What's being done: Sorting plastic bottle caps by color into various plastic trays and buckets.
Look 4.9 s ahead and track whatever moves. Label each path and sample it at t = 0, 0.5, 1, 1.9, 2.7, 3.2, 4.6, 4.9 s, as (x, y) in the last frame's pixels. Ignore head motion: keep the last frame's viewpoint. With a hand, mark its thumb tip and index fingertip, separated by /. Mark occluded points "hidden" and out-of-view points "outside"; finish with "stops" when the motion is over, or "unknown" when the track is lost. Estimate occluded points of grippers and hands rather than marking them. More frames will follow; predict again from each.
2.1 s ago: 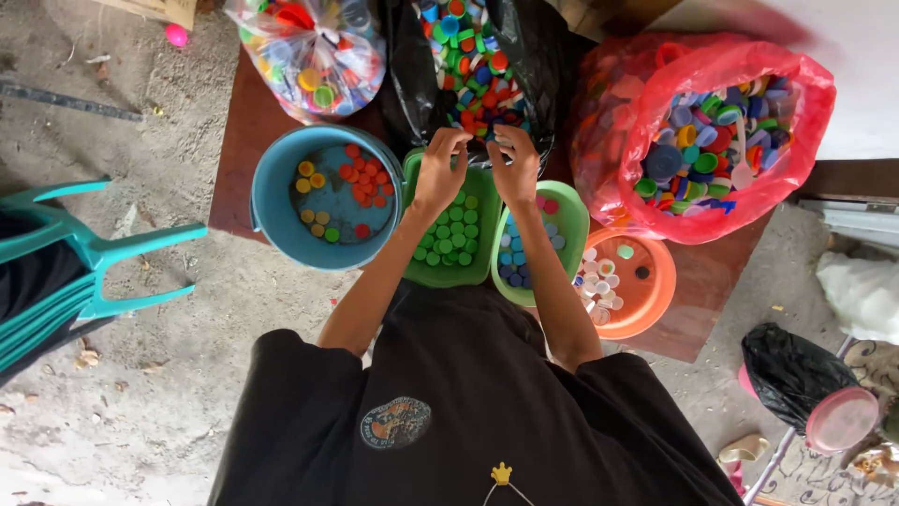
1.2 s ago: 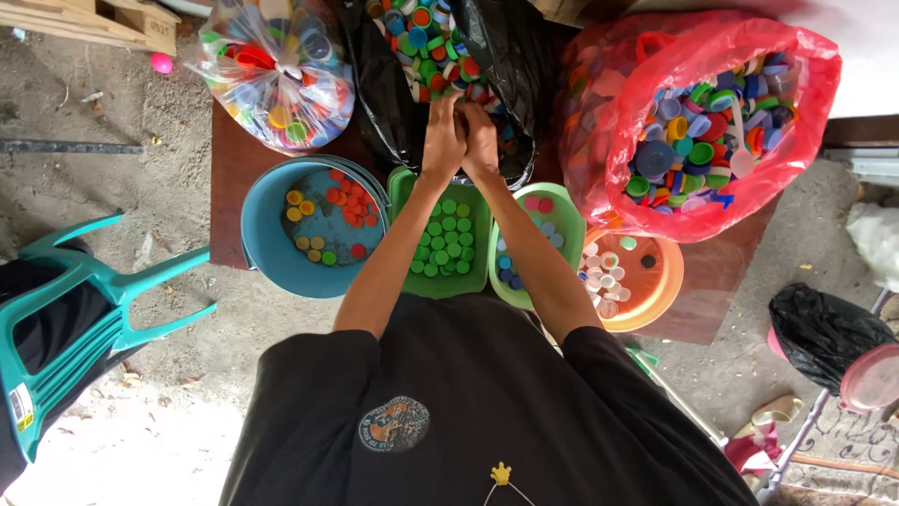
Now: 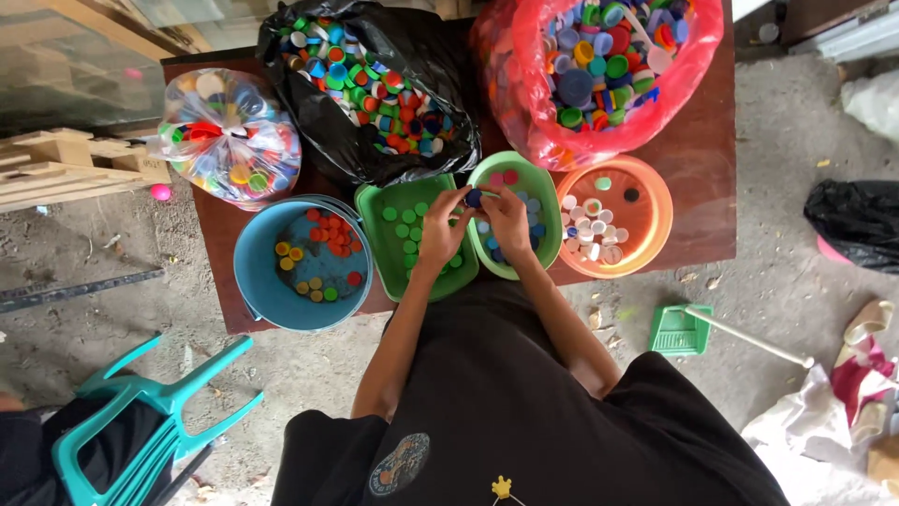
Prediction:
small dark blue bottle cap: (473, 198) (518, 219) (550, 203) (560, 245) (583, 232) hidden hidden hidden
large dark blue lid: (575, 87) (575, 87) (575, 87) (575, 87) (575, 87) (575, 87) (511, 172) (543, 206)
left hand: (472, 210)/(469, 184) (515, 229)/(517, 205) (556, 234)/(566, 199) (558, 264)/(556, 226) (556, 244)/(578, 212) (603, 141)/(629, 121) (530, 183)/(527, 165) (547, 206)/(545, 193)
right hand: (485, 198)/(479, 185) (518, 229)/(519, 204) (550, 216)/(552, 199) (558, 250)/(563, 233) (574, 228)/(580, 216) (634, 91)/(652, 68) (542, 206)/(563, 163) (566, 230)/(583, 190)

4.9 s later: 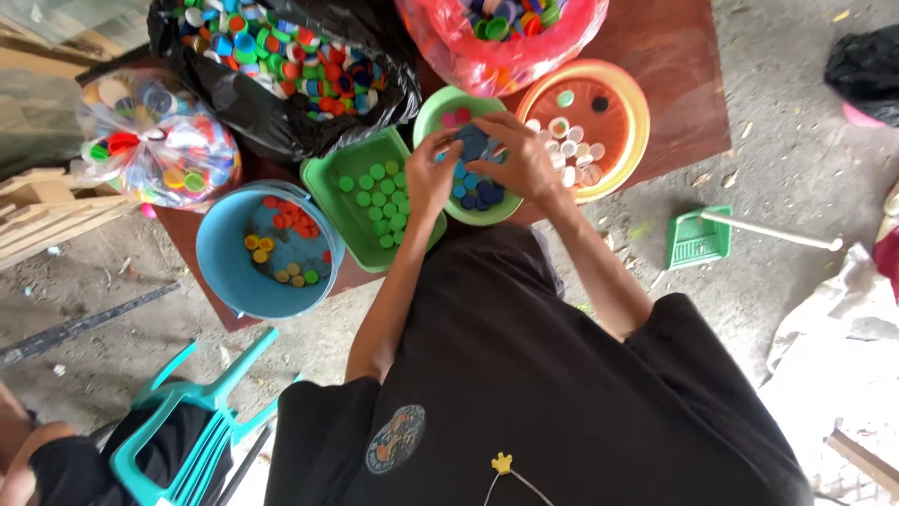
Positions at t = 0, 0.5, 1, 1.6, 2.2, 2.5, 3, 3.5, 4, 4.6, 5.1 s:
large dark blue lid: (471, 143) (498, 183) (500, 182) (483, 191) stops
translucent white bottle cap: hidden hidden hidden hidden hidden outside outside (521, 47) (497, 72) (532, 85) (578, 103)
left hand: (459, 144)/(455, 129) (499, 200)/(498, 177) (492, 211)/(493, 189) (484, 157)/(476, 116) (477, 31)/outside outside outside (502, 60)/(507, 40) (479, 78)/(479, 56) (517, 96)/(523, 66) (567, 109)/(578, 85)
right hand: (471, 167)/(476, 116) (504, 195)/(502, 175) (519, 188)/(505, 169) (494, 134)/(490, 105) (500, 46)/(504, 6) (491, 3)/outside (489, 8)/outside (525, 56)/(533, 26) (500, 95)/(513, 62) (523, 107)/(542, 69) (564, 123)/(591, 91)

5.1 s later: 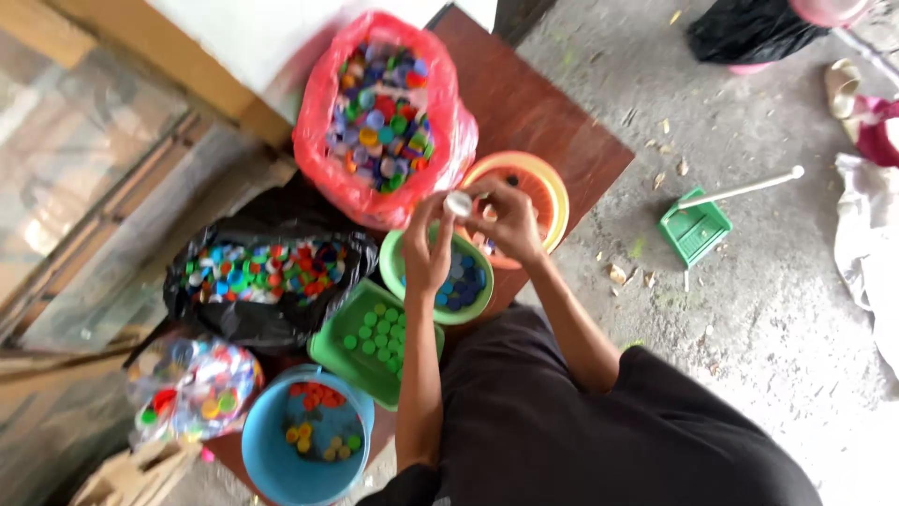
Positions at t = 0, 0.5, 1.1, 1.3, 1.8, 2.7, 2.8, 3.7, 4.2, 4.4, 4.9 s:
translucent white bottle cap: (458, 204) (469, 193) (543, 223) (541, 231) (528, 219) hidden hidden hidden hidden hidden hidden
pale blue bottle cap: hidden hidden hidden hidden hidden hidden hidden (401, 211) (404, 226) stops
left hand: (450, 212)/(449, 194) (462, 201)/(459, 186) (522, 230)/(517, 210) (530, 237)/(527, 220) (527, 226)/(524, 211) (378, 199)/(365, 179) (379, 201)/(367, 183) (397, 219)/(390, 209) (412, 237)/(398, 215) (417, 242)/(394, 221) (411, 244)/(399, 231)
right hand: (459, 220)/(463, 192) (467, 208)/(472, 178) (542, 226)/(545, 214) (538, 234)/(541, 222) (520, 222)/(521, 207) (387, 177)/(380, 166) (385, 175)/(377, 162) (406, 226)/(402, 205) (407, 240)/(407, 203) (408, 244)/(410, 209) (409, 248)/(399, 222)

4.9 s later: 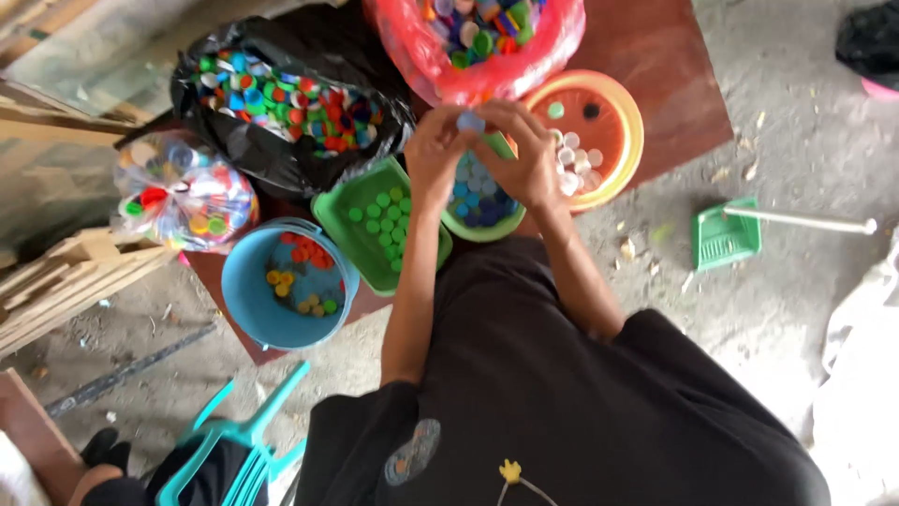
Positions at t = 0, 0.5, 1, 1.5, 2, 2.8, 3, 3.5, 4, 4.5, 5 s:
pale blue bottle cap: (471, 124) (465, 181) (463, 184) (463, 183) hidden hidden hidden hidden hidden hidden hidden
green bottle cap: hidden hidden hidden hidden hidden (461, 68) (461, 74) (417, 130) (374, 164) (376, 197) (338, 247)
left hand: (472, 144)/(464, 123) (461, 180)/(459, 170) (457, 191)/(457, 176) (452, 200)/(455, 176) (457, 122)/(460, 104) (446, 76)/(444, 46) (431, 81)/(427, 58) (407, 138)/(402, 115) (381, 181)/(354, 158) (396, 211)/(356, 182) (347, 253)/(323, 239)
right hand: (477, 150)/(483, 115) (460, 192)/(454, 169) (462, 192)/(456, 173) (467, 187)/(459, 162) (469, 122)/(468, 95) (464, 71)/(468, 56) (464, 87)/(470, 77) (416, 151)/(427, 140) (393, 168)/(391, 146) (393, 174)/(380, 168) (351, 235)/(345, 230)

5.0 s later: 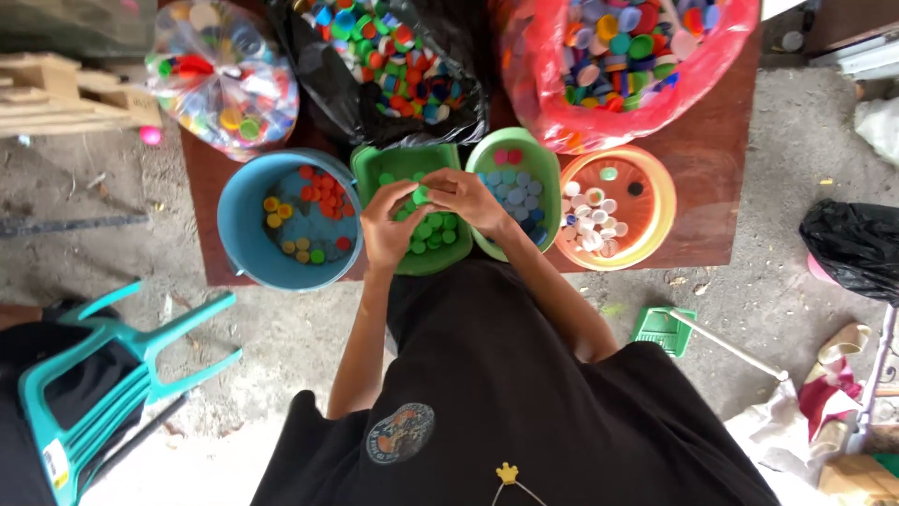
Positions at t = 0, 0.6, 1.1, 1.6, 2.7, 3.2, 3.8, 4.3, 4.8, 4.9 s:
green bottle cap: (420, 194) (402, 203) hidden hidden hidden hidden hidden hidden hidden hidden
white bottle cap with printed logo: hidden hidden hidden hidden (644, 88) (637, 114) (627, 148) (590, 156) (581, 160) (583, 162)
left hand: (431, 204)/(417, 181) (403, 217)/(395, 194) (413, 219)/(402, 199) (487, 180)/(486, 161) (629, 95)/(651, 63) (623, 96)/(647, 65) (605, 154)/(620, 135) (572, 164)/(584, 146) (574, 172)/(582, 148) (574, 173)/(583, 149)
right hand: (435, 188)/(427, 180) (409, 201)/(403, 191) (408, 200)/(404, 190) (513, 176)/(518, 164) (646, 85)/(670, 61) (639, 91)/(658, 70) (613, 165)/(654, 137) (579, 168)/(614, 140) (568, 179)/(596, 150) (570, 180)/(598, 151)

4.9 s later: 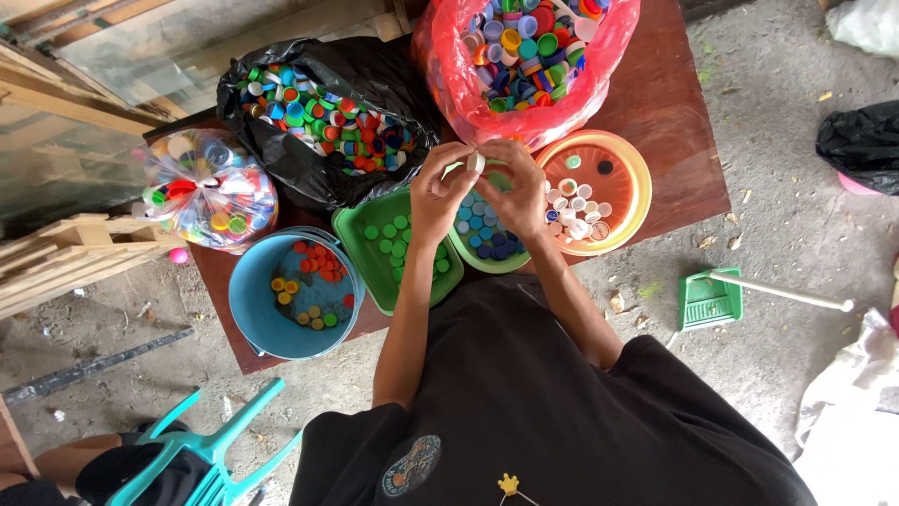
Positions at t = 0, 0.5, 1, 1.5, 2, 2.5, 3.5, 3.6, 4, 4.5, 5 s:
white bottle cap with printed logo: (475, 162) (486, 164) (503, 170) (623, 223) (607, 230) hidden hidden hidden hidden hidden hidden
small white bottle cap: hidden hidden hidden hidden hidden hidden hidden (490, 56) (503, 78) (523, 98) (562, 120)
left hand: (473, 173)/(470, 151) (467, 162)/(475, 150) (491, 173)/(495, 159) (552, 209)/(553, 200) (583, 235)/(605, 227) (594, 242)/(614, 223) (471, 92)/(474, 64) (470, 93)/(471, 66) (492, 86)/(494, 65) (511, 97)/(523, 82) (558, 120)/(567, 111)
right hand: (472, 180)/(481, 148) (478, 180)/(490, 148) (498, 182)/(513, 155) (615, 225)/(630, 214) (602, 235)/(612, 222) (603, 244)/(614, 229) (490, 68)/(491, 57) (489, 67)/(491, 56) (502, 95)/(515, 77) (523, 111)/(540, 84) (561, 134)/(579, 113)

